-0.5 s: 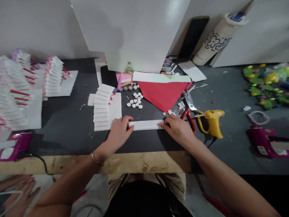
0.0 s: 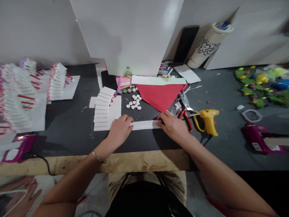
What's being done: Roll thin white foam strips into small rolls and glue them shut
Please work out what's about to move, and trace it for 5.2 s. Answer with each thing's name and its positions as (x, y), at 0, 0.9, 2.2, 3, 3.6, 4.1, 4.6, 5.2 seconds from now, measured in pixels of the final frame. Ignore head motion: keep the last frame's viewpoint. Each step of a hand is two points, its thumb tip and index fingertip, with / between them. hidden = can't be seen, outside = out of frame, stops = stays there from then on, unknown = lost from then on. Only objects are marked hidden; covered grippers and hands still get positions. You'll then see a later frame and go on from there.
white foam strip: (146, 125) (146, 111) (154, 109) (135, 110) (120, 107) (123, 104) (123, 100) (128, 104)
red and yellow scissors: (188, 112) (188, 112) (188, 112) (188, 112) (187, 112) (186, 112) (171, 151) (167, 147)
yellow glue gun: (209, 119) (209, 119) (209, 119) (216, 117) (236, 133) stops
left hand: (131, 126)/(132, 124) (143, 112)/(142, 115) (135, 122)/(131, 117) (143, 115)/(139, 113) (127, 108)/(122, 107) (129, 102)/(125, 103) (126, 98)/(127, 95) (133, 100)/(134, 100)
right hand: (159, 122)/(158, 121) (164, 101)/(162, 95) (158, 105)/(162, 116) (206, 124)/(210, 119) (189, 124)/(190, 124) (189, 124)/(193, 117) (189, 158)/(156, 145) (174, 149)/(153, 143)

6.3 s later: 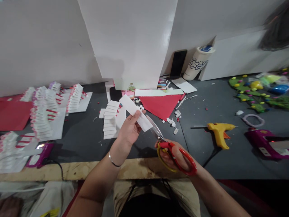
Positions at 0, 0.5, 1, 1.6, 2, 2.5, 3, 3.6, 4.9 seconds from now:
white foam strip: (136, 112) (139, 114) (139, 115) (140, 115) (140, 116) (140, 115) (140, 116) (141, 116) (143, 119)
left hand: (141, 110)/(142, 112) (144, 113)/(144, 114) (145, 113)/(145, 116) (147, 114)/(146, 118) (146, 116)/(145, 118) (147, 117)/(145, 116) (147, 116)/(146, 115) (148, 118)/(147, 117) (151, 121)/(149, 120)
right hand: (173, 146)/(157, 149) (174, 149)/(155, 147) (168, 144)/(154, 145) (173, 148)/(155, 147) (171, 148)/(156, 133) (174, 146)/(155, 131) (172, 146)/(153, 132) (177, 145)/(153, 132) (175, 150)/(157, 129)

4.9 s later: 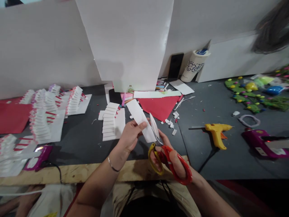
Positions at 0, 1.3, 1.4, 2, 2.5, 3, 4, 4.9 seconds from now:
white foam strip: (141, 121) (136, 118) (135, 117) (141, 118) (145, 121) (144, 123) (143, 123) (146, 125)
left hand: (149, 122)/(148, 121) (134, 113)/(142, 115) (133, 113)/(142, 114) (144, 118)/(139, 114) (146, 122)/(143, 115) (145, 123)/(144, 117) (149, 126)/(146, 118) (152, 131)/(151, 125)
right hand: (173, 151)/(155, 130) (168, 154)/(156, 133) (167, 156)/(155, 134) (171, 154)/(156, 131) (178, 148)/(153, 131) (174, 149)/(154, 130) stops

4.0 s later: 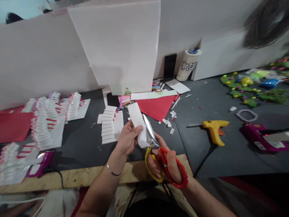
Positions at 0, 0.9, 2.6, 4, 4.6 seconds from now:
white foam strip: (138, 125) (141, 126) (126, 127) (144, 153) (145, 153)
white foam strip: hidden hidden (118, 119) (142, 130) (142, 130)
red and yellow scissors: (158, 152) (157, 151) hidden (185, 108) (185, 108)
left hand: (144, 127)/(142, 120) (147, 132)/(147, 126) (129, 129)/(127, 128) (132, 157)/(137, 155) (132, 158)/(133, 159)

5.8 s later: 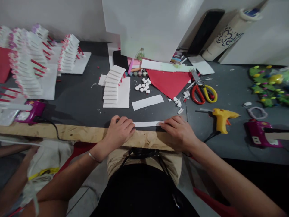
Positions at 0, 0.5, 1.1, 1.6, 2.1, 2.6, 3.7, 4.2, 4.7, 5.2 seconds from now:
white foam strip: (147, 124) (148, 124) (148, 121) (151, 118) (156, 123) (150, 118) (162, 117) (154, 117) (153, 121) (152, 123)
left hand: (134, 128)/(135, 128) (134, 125)/(134, 127) (132, 119)/(130, 122) (143, 112)/(143, 114) (150, 122)/(149, 121) (145, 126)/(144, 116) (163, 118)/(164, 111) (150, 117)/(150, 114) (142, 121)/(143, 122) (141, 125)/(140, 126)
right hand: (165, 127)/(158, 126) (163, 126)/(159, 126) (164, 119)/(164, 121) (165, 120)/(164, 122) (167, 124)/(164, 126) (164, 120)/(161, 120) (174, 118)/(174, 121) (164, 119)/(164, 120) (166, 124)/(161, 124) (164, 125)/(165, 126)

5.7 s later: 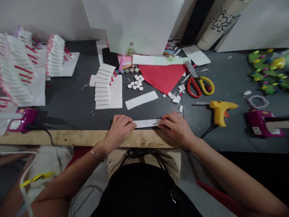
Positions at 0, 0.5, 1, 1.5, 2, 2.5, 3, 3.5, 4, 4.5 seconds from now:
white foam strip: (147, 124) (147, 122) (146, 122) (146, 122) (146, 121) (146, 121) (147, 120) (146, 120) (148, 113) (149, 97)
left hand: (134, 125)/(135, 128) (135, 123)/(132, 127) (134, 122)/(133, 123) (136, 124)/(134, 125) (135, 122)/(133, 126) (134, 123)/(136, 124) (136, 121)/(135, 123) (136, 120)/(136, 123) (138, 116)/(138, 116) (141, 104)/(143, 104)
right hand: (159, 124)/(159, 125) (159, 121)/(161, 124) (159, 119)/(161, 120) (161, 121)/(159, 122) (158, 118)/(160, 121) (159, 119)/(157, 121) (156, 118)/(156, 120) (157, 116)/(157, 119) (163, 113)/(161, 119) (162, 96)/(162, 100)

